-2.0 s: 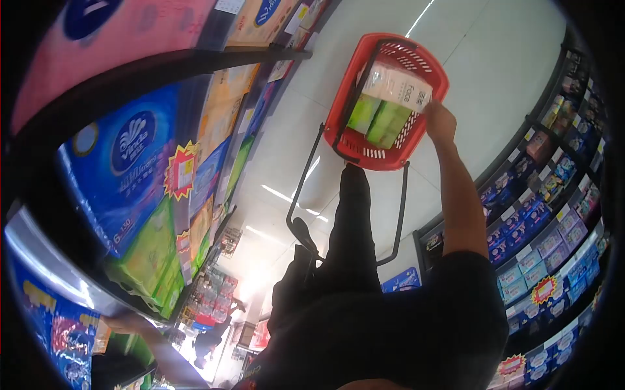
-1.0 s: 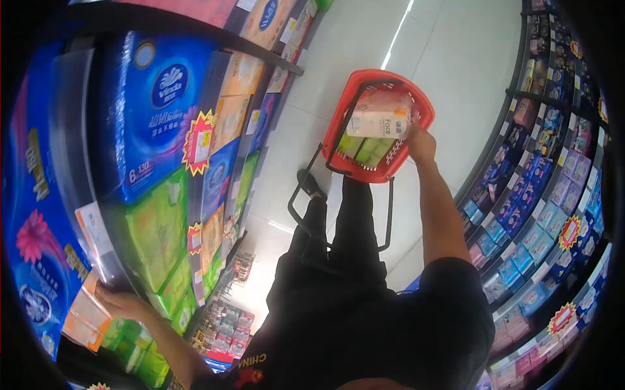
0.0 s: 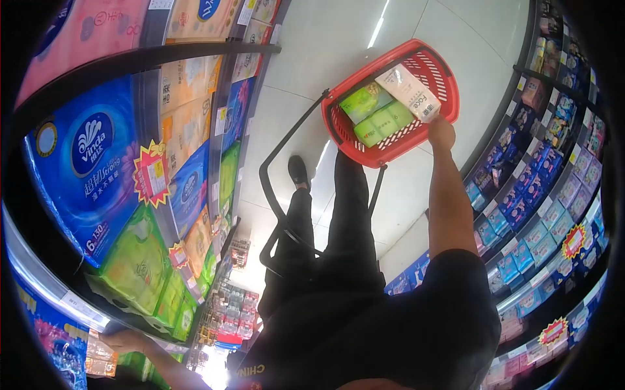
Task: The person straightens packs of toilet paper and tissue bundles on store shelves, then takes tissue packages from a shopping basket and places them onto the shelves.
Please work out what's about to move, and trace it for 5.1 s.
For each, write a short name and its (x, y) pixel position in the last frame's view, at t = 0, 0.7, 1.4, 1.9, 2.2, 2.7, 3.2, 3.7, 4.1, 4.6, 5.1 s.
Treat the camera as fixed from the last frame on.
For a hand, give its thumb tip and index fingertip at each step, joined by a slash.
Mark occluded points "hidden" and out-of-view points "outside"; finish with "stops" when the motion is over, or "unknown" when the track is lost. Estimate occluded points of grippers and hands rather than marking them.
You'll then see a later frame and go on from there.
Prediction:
red shopping basket: (391, 103) (397, 134) stops
peach and orange Face tissue pack: (408, 93) (430, 116) (340, 168) (329, 217) (279, 252) (201, 330) (219, 348) (154, 374) (166, 351) (119, 343) (98, 338)
left hand: (99, 337)/(108, 327) (100, 334)/(110, 322) (178, 323)/(159, 317) (244, 254)/(244, 245) (252, 328)/(218, 306) outside outside outside outside outside (150, 388)/(136, 387)
right hand: (435, 120)/(437, 122) (447, 151)/(448, 154) (376, 226)/(379, 221) (359, 272)/(366, 268) (297, 338)/(305, 337) outside outside outside/(165, 386) outside/(129, 373) outside/(108, 377) outside/(101, 370)

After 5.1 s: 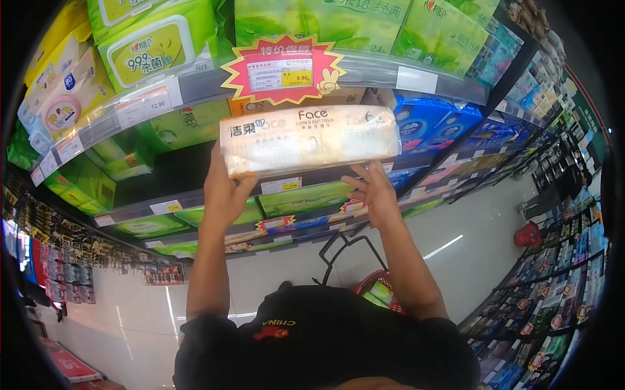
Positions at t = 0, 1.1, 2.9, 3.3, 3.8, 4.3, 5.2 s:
red shopping basket: (379, 291) (379, 291) (391, 289) (382, 296) (345, 285) (330, 285) (328, 289)
peach and orange Face tissue pack: (310, 139) (307, 133) (277, 137) stops
left hand: (254, 174)/(232, 140) (254, 150)/(242, 137) (220, 166)/(210, 168) (226, 163)/(223, 170) (232, 172)/(230, 175) (235, 175)/(233, 175) (225, 170)/(213, 164)
right hand: (374, 163)/(365, 156) (341, 218)/(341, 212) (340, 261)/(338, 260) (365, 276)/(358, 279) (301, 318)/(304, 327) (302, 314)/(297, 324) (322, 290)/(319, 292)

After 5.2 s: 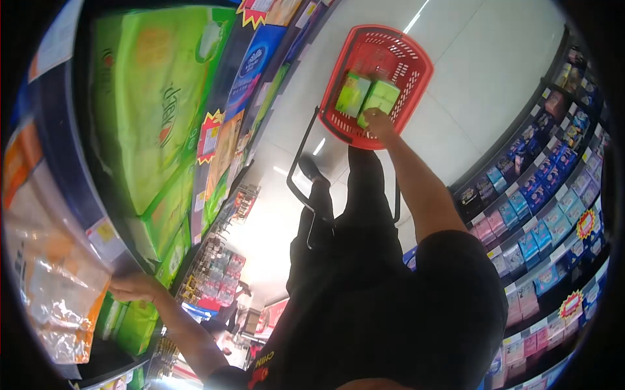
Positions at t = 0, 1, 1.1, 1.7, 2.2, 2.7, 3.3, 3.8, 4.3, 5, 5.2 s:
bright green tissue pack with brown label: (353, 95) (351, 98) (350, 106) (198, 377) (172, 387) (151, 355) (126, 334) (128, 323) (128, 317) stops
left hand: (105, 279)/(104, 268) (106, 278)/(108, 270) (105, 276)/(103, 269) (192, 353)/(155, 354) (188, 374)/(176, 385) (169, 356)/(153, 369) (153, 354)/(144, 355) (162, 343)/(155, 343) (164, 336)/(155, 334) (163, 341)/(153, 339) (153, 341)/(144, 340)
right hand: (364, 114)/(364, 115) (352, 107)/(349, 109) (351, 114)/(348, 118) outside/(224, 384) outside outside/(162, 381) (141, 345)/(123, 337) (134, 335)/(117, 326) (140, 334)/(121, 329) (285, 219)/(283, 207) (392, 204)/(393, 204)

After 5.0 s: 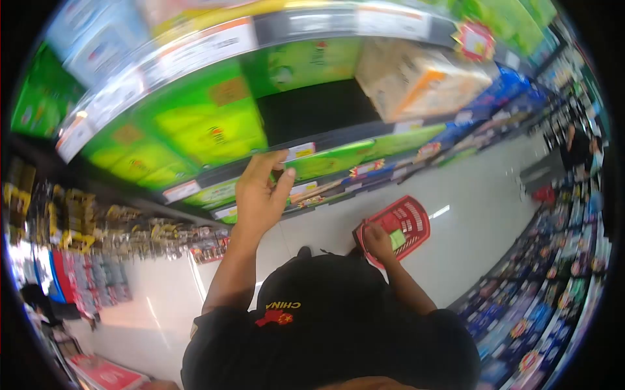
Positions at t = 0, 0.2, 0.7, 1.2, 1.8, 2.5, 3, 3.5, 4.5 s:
light green six-pack of tissues: (396, 239) (396, 239) (396, 239) (396, 239) (396, 239) (402, 233) (420, 216) (432, 208) (366, 179)
left hand: (290, 171)/(287, 153) (333, 152)/(334, 136) (368, 109)/(362, 103) (369, 105)/(355, 102) (323, 96)/(304, 96) (331, 100)/(313, 97) (352, 104)/(335, 99) (388, 140)/(384, 129) (327, 226)/(358, 207)
right hand: (370, 236)/(371, 230) (399, 283)/(398, 286) (396, 280)/(399, 286) (405, 256)/(404, 260) (377, 248)/(378, 249) (390, 238)/(387, 242) (431, 219)/(424, 223) (475, 202)/(464, 211) (477, 275)/(450, 288)

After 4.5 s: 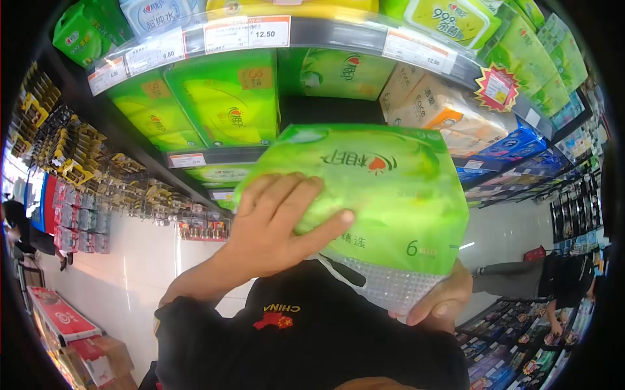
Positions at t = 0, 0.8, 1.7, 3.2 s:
light green six-pack of tissues: (361, 195) (363, 128) (356, 105) (371, 104)
left hand: (309, 223)/(341, 210) (330, 146)/(382, 106) (368, 96)/(354, 50) (225, 239)/(228, 244)
right hand: (442, 305)/(412, 314) (427, 187)/(413, 185) (363, 248)/(365, 243) (350, 263)/(355, 256)

